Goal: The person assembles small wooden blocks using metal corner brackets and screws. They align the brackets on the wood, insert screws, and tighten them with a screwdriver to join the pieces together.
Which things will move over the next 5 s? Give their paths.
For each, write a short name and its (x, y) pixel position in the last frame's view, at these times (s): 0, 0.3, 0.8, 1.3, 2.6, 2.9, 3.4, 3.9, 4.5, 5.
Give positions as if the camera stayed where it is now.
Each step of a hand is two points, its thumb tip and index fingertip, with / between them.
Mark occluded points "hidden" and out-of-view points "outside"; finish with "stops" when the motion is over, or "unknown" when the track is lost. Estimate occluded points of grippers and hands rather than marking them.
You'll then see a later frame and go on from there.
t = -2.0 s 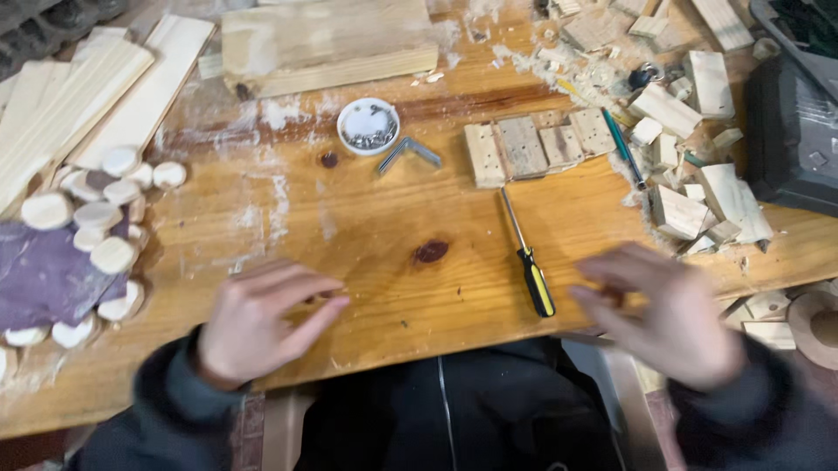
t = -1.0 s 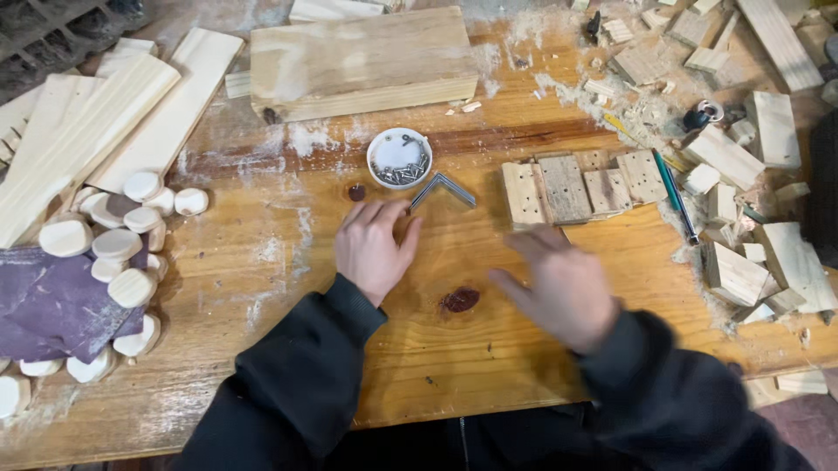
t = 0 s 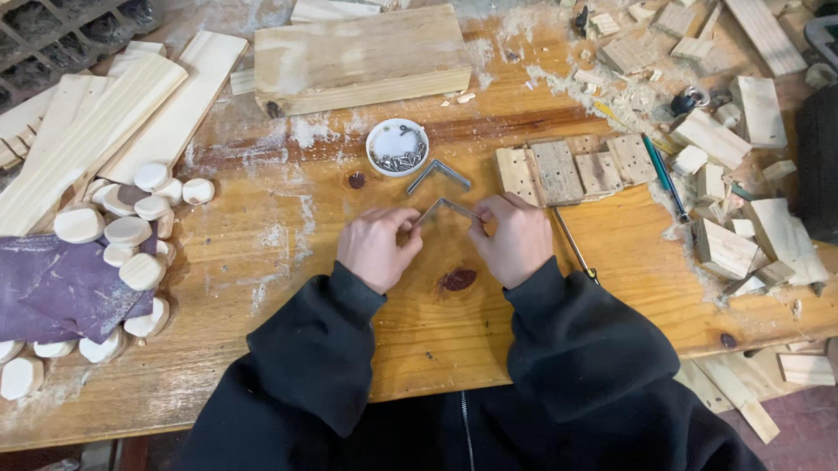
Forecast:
metal corner bracket: (441, 204) (448, 221) (452, 226) (452, 226) (452, 226) (450, 226) (442, 222) (446, 280) stops
small drilled wooden block: (516, 175) (516, 175) (516, 175) (518, 180) (466, 280) (461, 290) stops
left hand: (417, 229)/(418, 220) (423, 251)/(422, 242) (445, 243)/(433, 231) (506, 214)/(502, 166) (451, 322)/(436, 264) (435, 255)/(426, 241) (421, 235)/(421, 236) (430, 285)/(417, 287) (427, 297)/(431, 272) (439, 290)/(437, 272)
right hand: (481, 221)/(479, 216) (483, 245)/(487, 241) (492, 278)/(499, 255) (536, 238)/(542, 221) (477, 308)/(481, 259) (480, 313)/(473, 272) (488, 275)/(496, 253) (480, 282)/(475, 282) (481, 281)/(472, 281) (478, 280)/(470, 273)

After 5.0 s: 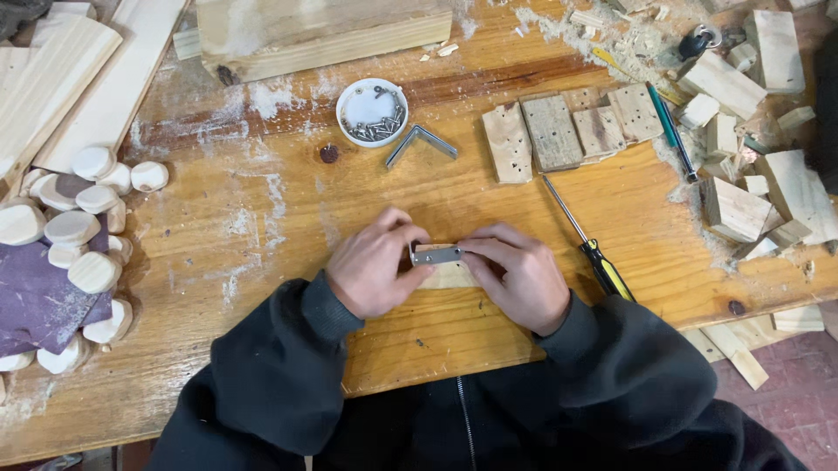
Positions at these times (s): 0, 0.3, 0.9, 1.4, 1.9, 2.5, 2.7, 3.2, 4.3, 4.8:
metal corner bracket: (432, 256) (431, 257) (424, 258) (427, 259) (441, 246) (445, 247) (446, 242) (450, 245) (445, 241) (445, 239)
small drilled wooden block: (448, 267) (445, 274) (444, 277) (446, 270) (463, 255) stops
left hand: (423, 268)/(421, 247) (427, 266)/(424, 254) (431, 298)/(421, 253) (426, 294)/(417, 252) (457, 252)/(442, 227) (469, 256)/(460, 223) (468, 254)/(458, 227) (474, 261)/(465, 224) (464, 254)/(459, 227) (462, 253)/(457, 226)
right hand: (465, 255)/(456, 247) (465, 257)/(457, 251) (462, 262)/(453, 251) (449, 287)/(451, 247) (465, 273)/(479, 229) (485, 251)/(484, 238) (483, 254)/(481, 238) (486, 250)/(486, 239) (486, 249)/(482, 243) (487, 252)/(483, 248)

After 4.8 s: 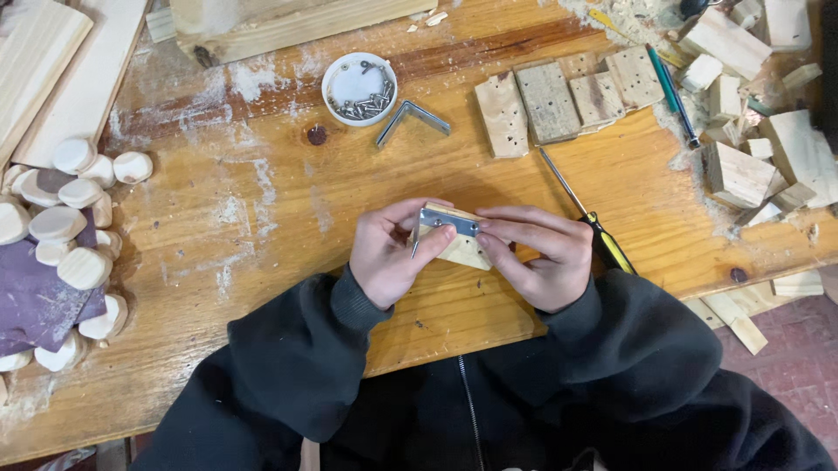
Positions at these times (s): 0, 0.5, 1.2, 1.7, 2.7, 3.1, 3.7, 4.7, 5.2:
metal corner bracket: (437, 221) (434, 221) (396, 190) (379, 189) (392, 200) (402, 214) (401, 204) stops
small drilled wooden block: (460, 239) (458, 241) (418, 211) (407, 203) (407, 210) (404, 201) (411, 195) stops
small silver screw: hidden hidden hidden hidden (389, 191) (403, 206) stops
left hand: (456, 234)/(451, 207) (455, 235)/(450, 207) (407, 199)/(407, 181) (392, 190)/(393, 179) (409, 199)/(403, 173) (426, 210)/(419, 177) stops
right hand: (481, 232)/(477, 228) (476, 236)/(472, 233) (408, 169)/(401, 155) (364, 103)/(362, 110) (401, 182)/(403, 197) (407, 206)/(409, 210) (399, 210)/(415, 203) (402, 206)/(399, 207) (406, 210)/(413, 200)

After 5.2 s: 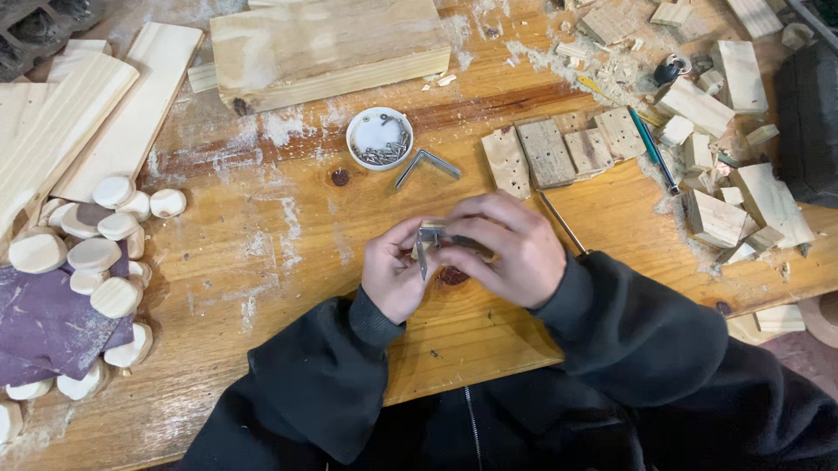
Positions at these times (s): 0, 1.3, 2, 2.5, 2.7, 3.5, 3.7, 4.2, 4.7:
metal corner bracket: (426, 239) (453, 257) (461, 266) (448, 247) (445, 243) stops
small drilled wooden block: (436, 230) (474, 234) (491, 232) (471, 206) (467, 202) (469, 208) (470, 207) (465, 207) (464, 203)
black and yellow screwdriver: (567, 228) hidden (603, 256) (570, 289) (531, 300) (527, 296) (523, 303) (519, 299) (516, 303)
small silver screw: (436, 237) (463, 246) (475, 256) (460, 233) (456, 231) (454, 234) stops
left hand: (455, 246)/(446, 218) (473, 310)/(464, 227) (490, 311)/(474, 234) (484, 281)/(450, 212) (485, 279)/(450, 206) (480, 286)/(452, 211) (483, 285)/(453, 210) (476, 285)/(450, 210) (476, 280)/(447, 207)
right hand: (440, 244)/(446, 235) (479, 231)/(472, 221) (601, 275)/(617, 254) (580, 304)/(566, 280) (548, 314)/(532, 288) (532, 310)/(529, 308) (521, 318)/(527, 315) (530, 303)/(523, 315) (514, 319)/(526, 304)

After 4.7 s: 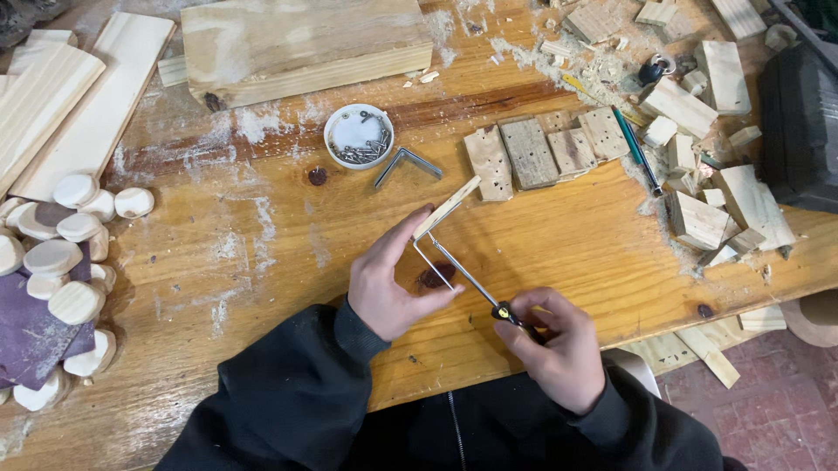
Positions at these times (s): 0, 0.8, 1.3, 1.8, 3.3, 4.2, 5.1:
metal corner bracket: (423, 247) (423, 246) (422, 245) (420, 244) (425, 244) (422, 245) (427, 216)
black and yellow screwdriver: (500, 309) (503, 302) (495, 305) (488, 311) (498, 302) (494, 309) (568, 254)
left hand: (459, 286)/(428, 211) (459, 286)/(426, 210) (458, 284)/(425, 209) (457, 282)/(421, 209) (460, 282)/(424, 209) (460, 285)/(424, 212) (437, 267)/(420, 199)
right hand: (498, 325)/(510, 310) (501, 315)/(518, 306) (504, 312)/(496, 293) (504, 312)/(480, 296) (504, 312)/(488, 288) (500, 318)/(484, 294) (567, 262)/(570, 244)

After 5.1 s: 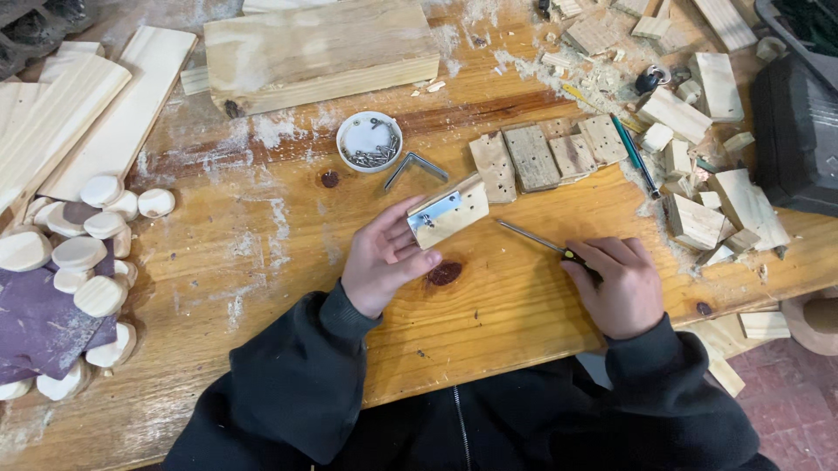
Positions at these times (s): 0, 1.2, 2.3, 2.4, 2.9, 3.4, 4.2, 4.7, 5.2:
metal corner bracket: (431, 215) (398, 249) (358, 209) (358, 210) (370, 215) (399, 230) (406, 275) stops
small drilled wooden block: (450, 213) (420, 251) (377, 205) (376, 205) (390, 214) (406, 223) stops
small silver screw: hidden hidden hidden hidden (383, 121) (417, 219) (408, 222) stops
left hand: (440, 262)/(424, 199) (410, 248)/(418, 239) (362, 209)/(363, 198) (364, 209)/(364, 198) (379, 213)/(378, 204) (404, 229)/(406, 215) (402, 232)/(400, 215) stops
right hand: (565, 262)/(568, 244) (428, 228)/(420, 206) (385, 151)/(382, 150) (384, 151)/(379, 148) (391, 133)/(387, 127) (421, 222)/(416, 215) (416, 219)/(413, 220) stops

